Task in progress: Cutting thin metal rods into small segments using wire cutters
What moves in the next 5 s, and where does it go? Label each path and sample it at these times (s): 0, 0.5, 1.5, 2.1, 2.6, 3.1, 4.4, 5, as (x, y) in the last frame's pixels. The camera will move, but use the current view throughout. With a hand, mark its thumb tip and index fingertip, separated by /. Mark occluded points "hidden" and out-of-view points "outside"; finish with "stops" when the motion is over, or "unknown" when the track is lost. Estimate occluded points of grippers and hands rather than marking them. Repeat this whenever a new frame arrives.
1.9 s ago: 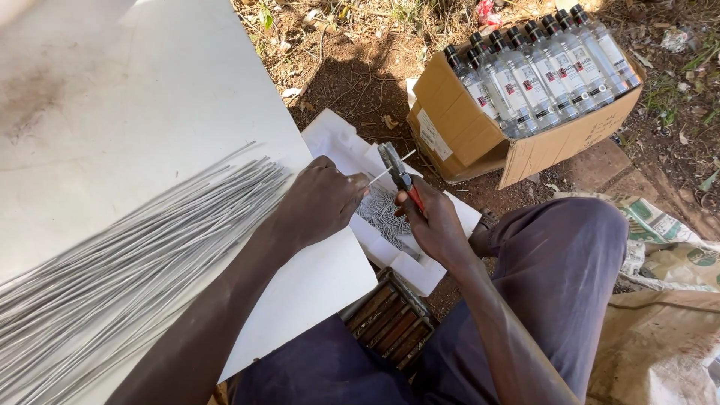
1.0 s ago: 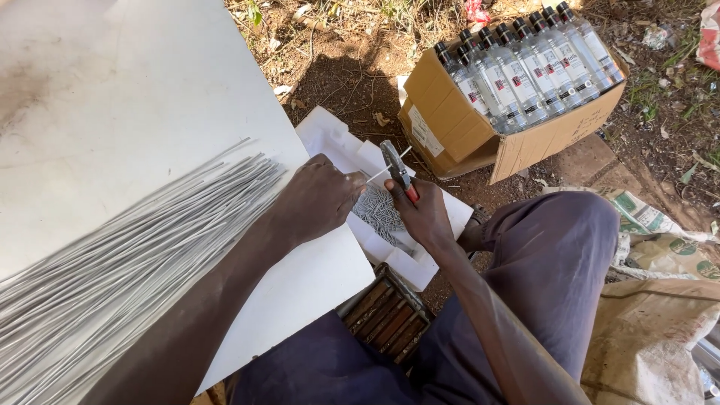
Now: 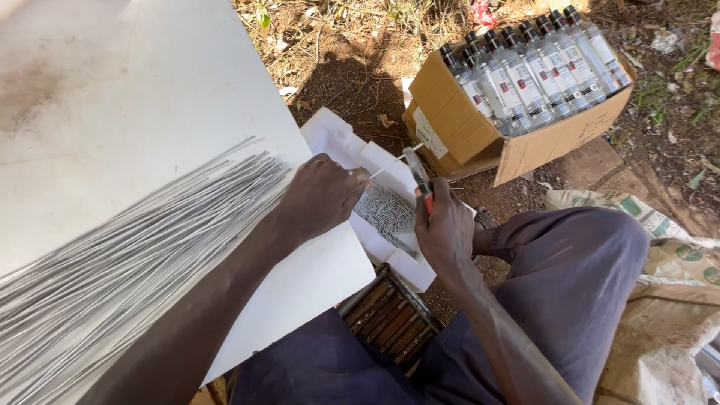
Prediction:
red-handled cutting pliers: (424, 188) (407, 204) (400, 201) (412, 195) (408, 192) (398, 183) (393, 182) (399, 196)
thin metal rod: (378, 172) (374, 173) (368, 173) (368, 167) stops
left hand: (360, 185)/(349, 194) (360, 180)/(353, 184) (360, 186)/(349, 196) (357, 181)/(345, 191) (352, 178)/(347, 187) (355, 179)/(351, 182) (360, 179)/(356, 182) (358, 179)/(350, 190)
right hand: (415, 197)/(426, 194) (398, 196)/(385, 219) (401, 187)/(379, 205) (411, 213)/(425, 206) (396, 196)/(396, 220) (389, 190)/(389, 217) (382, 185)/(384, 218) (400, 191)/(405, 232)

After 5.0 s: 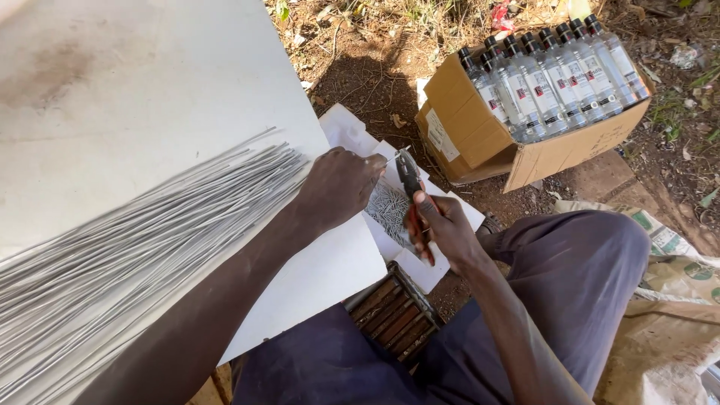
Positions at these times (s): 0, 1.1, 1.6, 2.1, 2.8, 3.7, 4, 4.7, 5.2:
red-handled cutting pliers: (415, 195) (422, 187) (400, 186) (398, 186) (400, 204) (419, 185) (413, 184) (395, 184) (401, 190)
right hand: (417, 190)/(419, 231) (414, 189)/(401, 207) (390, 194)/(387, 215) (387, 192)/(387, 222) (403, 195)/(407, 235) (413, 201)/(402, 200) (410, 201)/(400, 209) (389, 192)/(387, 212) (394, 191)/(389, 221)

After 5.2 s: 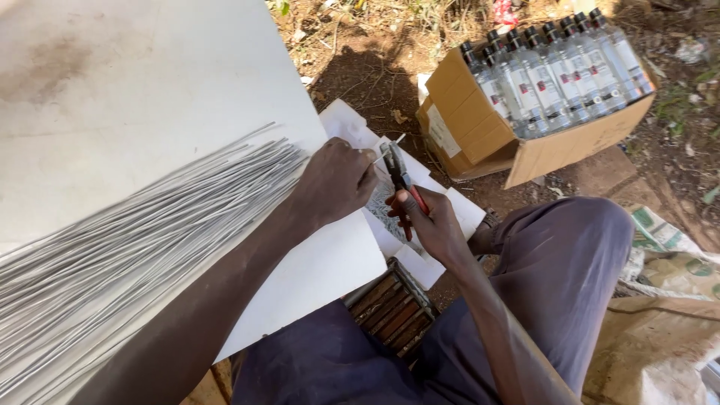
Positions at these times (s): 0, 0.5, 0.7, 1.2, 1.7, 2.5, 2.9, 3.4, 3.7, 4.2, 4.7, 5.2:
red-handled cutting pliers: (403, 185) (407, 191) (415, 187) (423, 184) (427, 188) (410, 189) (423, 185) (410, 180) (409, 180) (409, 180) (424, 183) (422, 185)
right hand: (396, 186)/(391, 216) (399, 200)/(408, 231) (416, 201)/(419, 206) (416, 193)/(429, 213) (422, 186)/(421, 216) (399, 200)/(397, 219) (416, 198)/(420, 218) (404, 191)/(402, 214) (403, 189)/(399, 209) (400, 184)/(398, 216) (413, 192)/(417, 211) (410, 199)/(422, 217)

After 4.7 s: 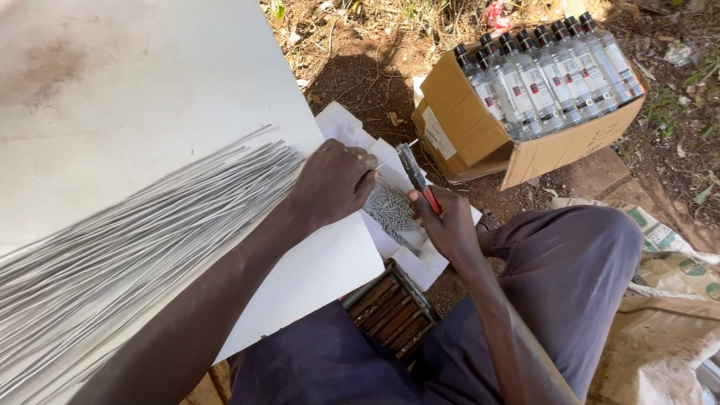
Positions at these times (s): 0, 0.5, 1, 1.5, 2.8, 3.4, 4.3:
red-handled cutting pliers: (421, 185) (419, 187) (418, 191) (409, 191) (409, 177) (409, 174) (415, 193)
right hand: (410, 193)/(414, 213) (407, 201)/(419, 218) (415, 188)/(413, 217) (398, 195)/(390, 209) (398, 183)/(395, 200) (411, 173)/(402, 211) (421, 183)/(422, 220)

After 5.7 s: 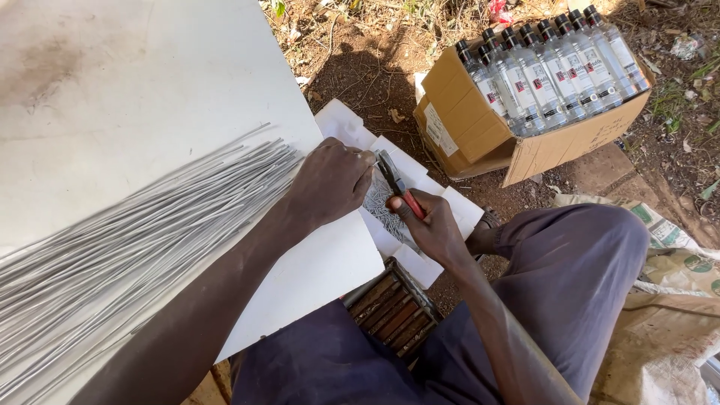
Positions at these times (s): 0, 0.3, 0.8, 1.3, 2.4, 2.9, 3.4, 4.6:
red-handled cutting pliers: (401, 189) (409, 178) (404, 178) (398, 175) (403, 195) (410, 201) (423, 197) (405, 179)
right hand: (395, 200)/(396, 220) (400, 187)/(407, 216) (393, 185)/(392, 206) (395, 178)/(391, 210) (400, 190)/(396, 229) (407, 197)/(408, 228) (423, 198)/(418, 218) (396, 187)/(390, 203)

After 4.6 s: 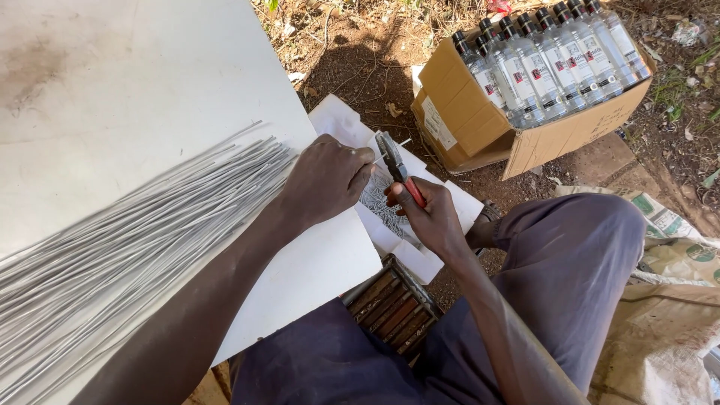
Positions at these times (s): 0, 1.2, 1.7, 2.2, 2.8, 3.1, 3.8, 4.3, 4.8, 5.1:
red-handled cutting pliers: (402, 175) (395, 173) (396, 172) (410, 178) (412, 180) (404, 197) (413, 191) (406, 182) (417, 178) (432, 158)
right hand: (393, 184)/(387, 200) (386, 180)/(381, 201) (388, 177)/(384, 206) (394, 184)/(400, 208) (405, 194)/(417, 209) (406, 197)/(411, 227) (405, 188)/(401, 212) (397, 184)/(393, 197) (408, 183)/(405, 185) (428, 173)/(442, 164)

